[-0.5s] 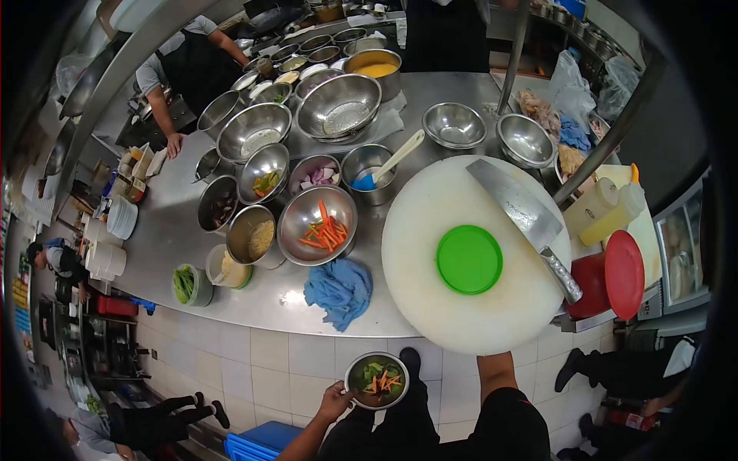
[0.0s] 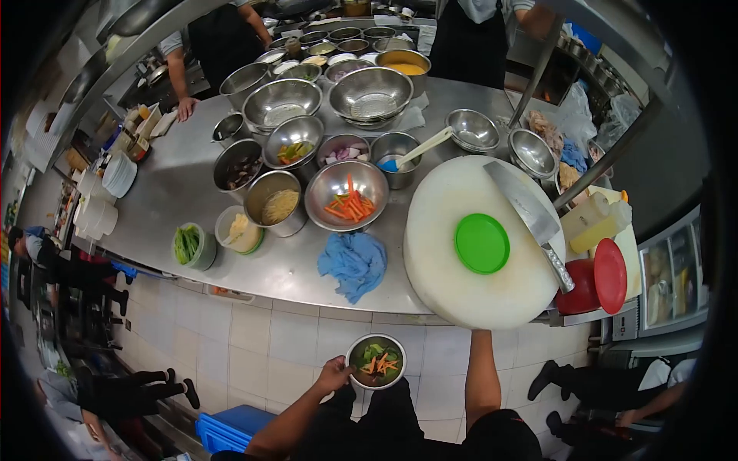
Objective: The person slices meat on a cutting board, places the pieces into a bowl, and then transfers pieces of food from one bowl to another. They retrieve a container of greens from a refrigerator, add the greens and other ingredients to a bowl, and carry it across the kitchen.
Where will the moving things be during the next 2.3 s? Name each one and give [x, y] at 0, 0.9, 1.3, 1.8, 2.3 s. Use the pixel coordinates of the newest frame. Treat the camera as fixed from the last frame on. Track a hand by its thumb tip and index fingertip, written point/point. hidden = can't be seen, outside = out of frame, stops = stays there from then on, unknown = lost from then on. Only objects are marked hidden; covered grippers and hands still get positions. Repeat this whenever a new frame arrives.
small steel bowl of mixed vegetables: [376, 361] [263, 372] [247, 371] [197, 337] [160, 314]
left hand: [353, 367]/[349, 370] [247, 381]/[249, 379] [234, 377]/[235, 380] [190, 351]/[194, 357] [160, 330]/[163, 331]
right hand: [484, 297]/[477, 291] [251, 372]/[256, 368] [229, 375]/[228, 369] [148, 297]/[149, 292] [96, 242]/[96, 240]

